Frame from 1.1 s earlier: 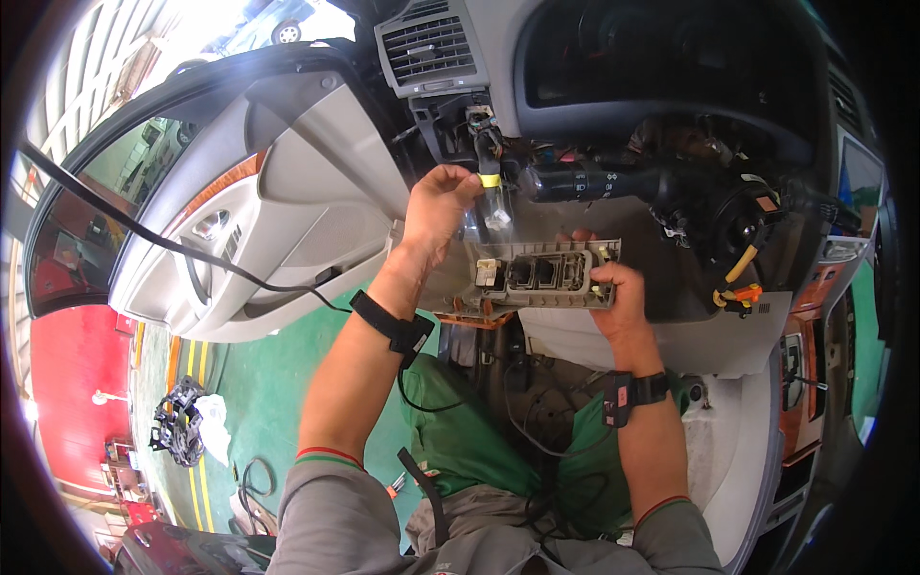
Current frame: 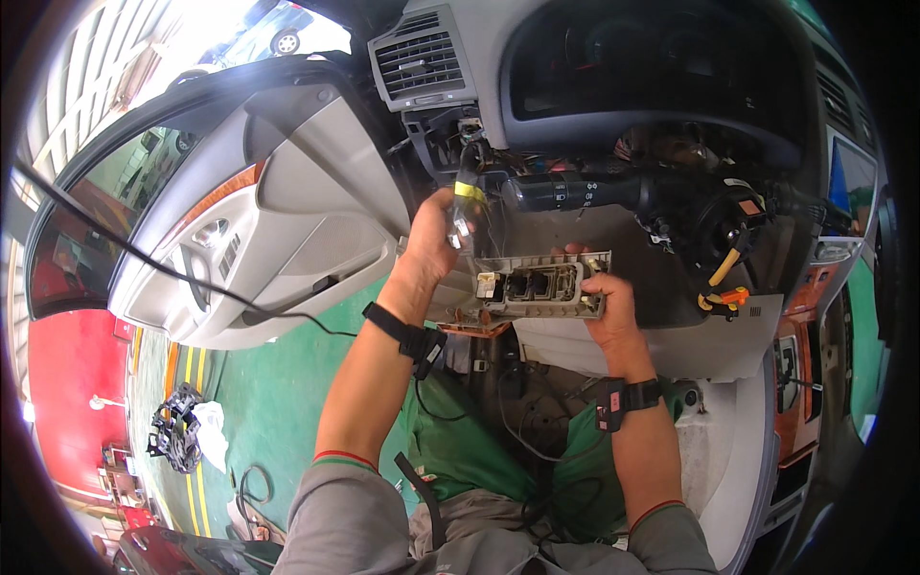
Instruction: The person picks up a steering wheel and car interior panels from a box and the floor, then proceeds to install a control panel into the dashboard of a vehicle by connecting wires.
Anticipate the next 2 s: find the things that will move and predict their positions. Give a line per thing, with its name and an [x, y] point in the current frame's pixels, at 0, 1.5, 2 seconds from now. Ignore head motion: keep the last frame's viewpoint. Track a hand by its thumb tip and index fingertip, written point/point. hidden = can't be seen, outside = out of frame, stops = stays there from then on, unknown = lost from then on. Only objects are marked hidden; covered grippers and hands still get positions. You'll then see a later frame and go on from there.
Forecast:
plastic-wrapped wire connector with yellow tape: [464, 214] [462, 190] [471, 214]
left hand: [463, 194]/[471, 199] [463, 185]/[457, 182] [450, 198]/[453, 198]

